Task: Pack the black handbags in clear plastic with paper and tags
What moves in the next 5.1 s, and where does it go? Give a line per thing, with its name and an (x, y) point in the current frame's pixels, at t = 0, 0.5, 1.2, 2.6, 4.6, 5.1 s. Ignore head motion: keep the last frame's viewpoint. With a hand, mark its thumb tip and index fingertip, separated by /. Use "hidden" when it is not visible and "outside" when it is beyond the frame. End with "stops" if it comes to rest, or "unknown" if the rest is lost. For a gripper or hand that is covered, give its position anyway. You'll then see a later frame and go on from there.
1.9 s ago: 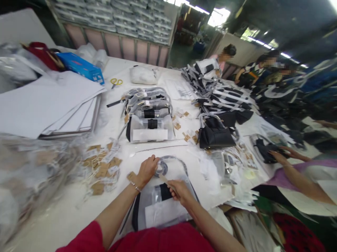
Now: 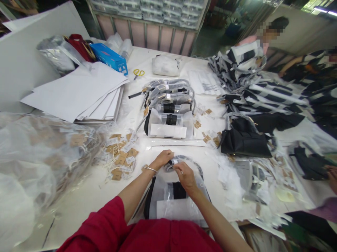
plastic-wrapped black handbag: (176, 196) (175, 197) (176, 195) (177, 197) (184, 198) (184, 200)
small strip of tape: (174, 162) (170, 155) (170, 154) (170, 168) hidden hidden
left hand: (173, 155)/(170, 158) (167, 150)/(167, 154) (168, 151)/(169, 154) (169, 165)/(169, 161) (173, 160)/(170, 157) unknown
right hand: (176, 170)/(172, 168) (170, 158)/(169, 156) (171, 155)/(172, 155) (170, 163)/(173, 165) (267, 197)/(262, 198) (270, 208)/(266, 209)

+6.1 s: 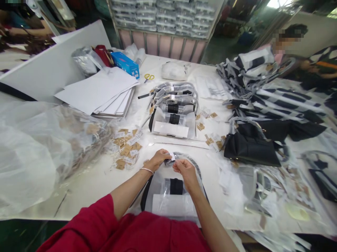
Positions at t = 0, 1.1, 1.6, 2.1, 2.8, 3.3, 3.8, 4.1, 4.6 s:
plastic-wrapped black handbag: (172, 195) (170, 190) (170, 189) (172, 188) (174, 189) (177, 190) (178, 194) (177, 192) (179, 195)
small strip of tape: (173, 160) (172, 157) (172, 152) hidden hidden hidden hidden hidden hidden
left hand: (171, 157)/(169, 155) (171, 155)/(170, 155) (170, 150)/(168, 152) (169, 149)/(167, 152) (161, 166)/(161, 152) (170, 192)/(173, 175) (176, 225)/(184, 198) (174, 217)/(182, 201) (174, 221)/(182, 201)
right hand: (176, 160)/(176, 165) (172, 159)/(174, 162) (171, 154)/(175, 153) (171, 152)/(168, 148) (192, 168)/(197, 156) (188, 200)/(189, 185) (182, 206)/(185, 186) (173, 214)/(179, 192) (176, 215)/(181, 194)

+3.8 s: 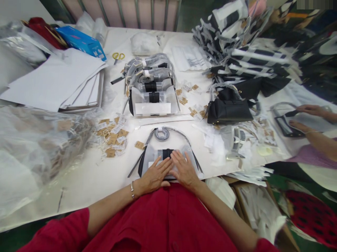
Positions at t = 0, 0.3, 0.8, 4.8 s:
left hand: (170, 185)/(174, 164) (169, 181)/(173, 168) (169, 183)/(172, 167) (148, 172)/(147, 167)
right hand: (172, 171)/(173, 155) (168, 178)/(170, 161) (170, 178)/(170, 162) unknown

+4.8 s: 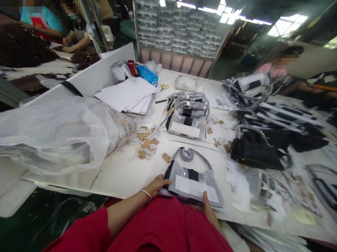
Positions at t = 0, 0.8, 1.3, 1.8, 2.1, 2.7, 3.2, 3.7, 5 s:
plastic-wrapped black handbag: (193, 182) (199, 183) (209, 150) (190, 138) (191, 132) (190, 130) (189, 134) (188, 136) (186, 137)
left hand: (174, 182)/(170, 178) (175, 165)/(178, 172) (185, 137)/(185, 131) (174, 139)/(169, 132) (175, 132)/(172, 126) (169, 129)/(166, 122) (200, 134)/(204, 128) (204, 138)/(207, 137) (204, 137)/(204, 136)

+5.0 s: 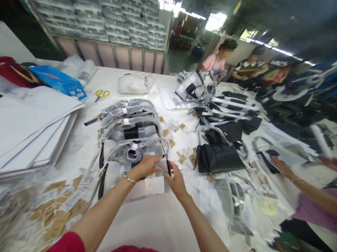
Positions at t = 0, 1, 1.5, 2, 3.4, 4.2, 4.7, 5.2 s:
plastic-wrapped black handbag: (137, 175) (135, 179) (137, 197) (137, 197) (143, 195) (144, 196) (146, 195) (148, 189)
left hand: (160, 169)/(161, 166) (163, 167)/(158, 175) (161, 198)/(168, 191) (163, 186)/(163, 189) (162, 191)/(169, 191) (158, 209)/(170, 193) (159, 200)/(165, 196) unknown
right hand: (166, 174)/(168, 161) (166, 177)/(167, 166) (173, 195)/(172, 183) (171, 194)/(171, 183) (171, 195)/(173, 188) (172, 196)/(173, 188) (171, 196)/(174, 186) (167, 192)/(172, 177)

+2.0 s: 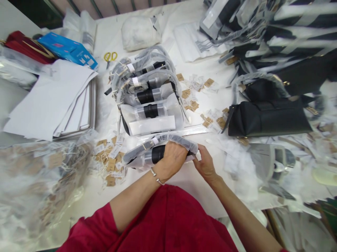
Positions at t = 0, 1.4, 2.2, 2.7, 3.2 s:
plastic-wrapped black handbag: (160, 154) (164, 153) (165, 154) (167, 153) (168, 149)
left hand: (184, 147)/(184, 149) (183, 151)/(191, 151) (180, 165)/(191, 154) (180, 158)/(186, 155) unknown

